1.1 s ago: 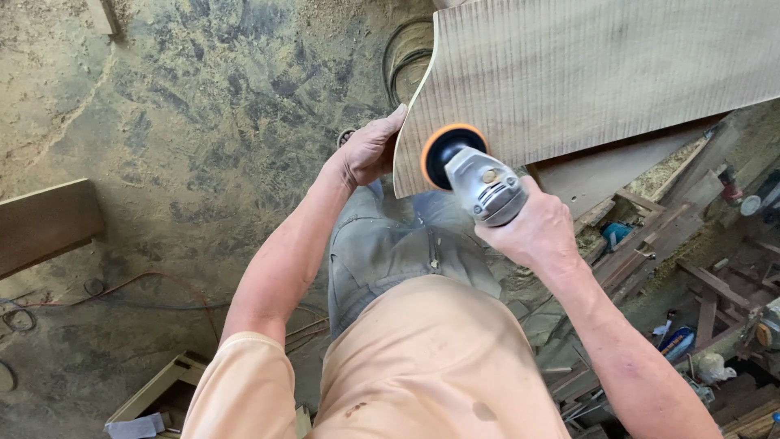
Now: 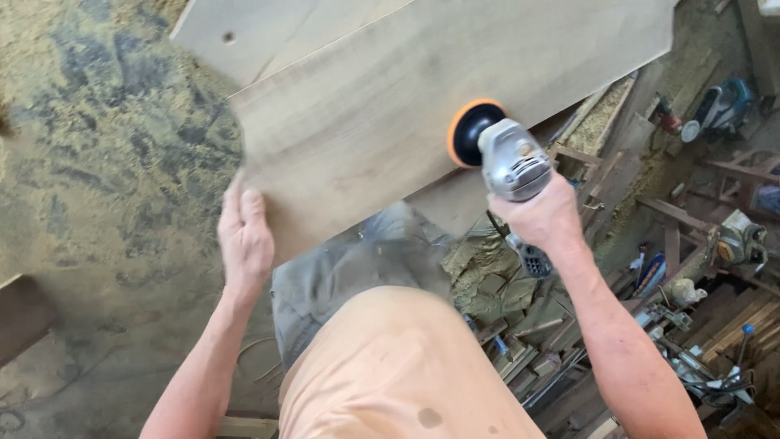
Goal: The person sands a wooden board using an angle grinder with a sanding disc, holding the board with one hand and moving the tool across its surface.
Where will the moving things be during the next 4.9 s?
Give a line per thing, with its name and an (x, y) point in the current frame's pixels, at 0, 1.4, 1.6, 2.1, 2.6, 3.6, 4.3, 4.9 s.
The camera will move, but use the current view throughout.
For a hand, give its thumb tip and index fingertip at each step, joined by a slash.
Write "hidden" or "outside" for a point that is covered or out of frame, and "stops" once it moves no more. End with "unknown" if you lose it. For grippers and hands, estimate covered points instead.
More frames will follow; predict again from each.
wooden board with curved end: (445, 104) (450, 85) (446, 86) (457, 93) (457, 85) (472, 85) (469, 71) (466, 77)
angle grinder with orange sanding disc: (517, 171) (523, 166) (470, 192) (323, 274) (413, 174) (665, 70) (398, 140) (317, 181)
left hand: (246, 190)/(240, 165) (237, 199)/(242, 172) (208, 194)/(245, 161) (184, 191)/(265, 163) (209, 189)/(264, 169) (243, 200)/(246, 184) (209, 189)/(272, 170) (219, 183)/(277, 166)
right hand: (491, 202)/(514, 187) (483, 204)/(509, 190) (439, 230)/(469, 213) (324, 305)/(356, 274) (400, 219)/(430, 192) (634, 59)/(639, 38) (386, 187)/(411, 160) (317, 223)/(348, 187)

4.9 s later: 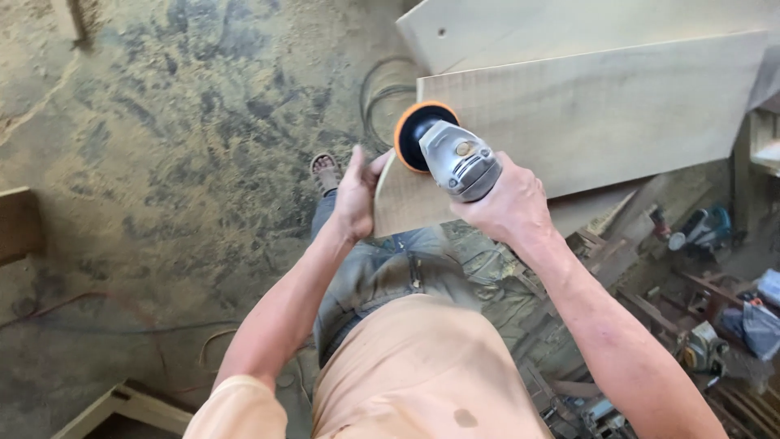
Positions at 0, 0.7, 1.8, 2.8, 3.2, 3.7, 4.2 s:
wooden board with curved end: (579, 124) (570, 128) (575, 129) (588, 125) (588, 125) (588, 125) (562, 127)
angle grinder with orange sanding disc: (463, 165) (693, 129) (515, 112) outside outside outside outside
left hand: (358, 145)/(407, 147) (388, 161)/(384, 147) (399, 163)/(400, 142) (583, 240)/(613, 218) (727, 306)/(771, 287) (687, 286)/(689, 247) (548, 157)/(526, 137)
right hand: (454, 199)/(484, 178) (660, 148)/(671, 138) (508, 148)/(533, 130) outside (775, 246)/(751, 220) outside/(778, 228) outside

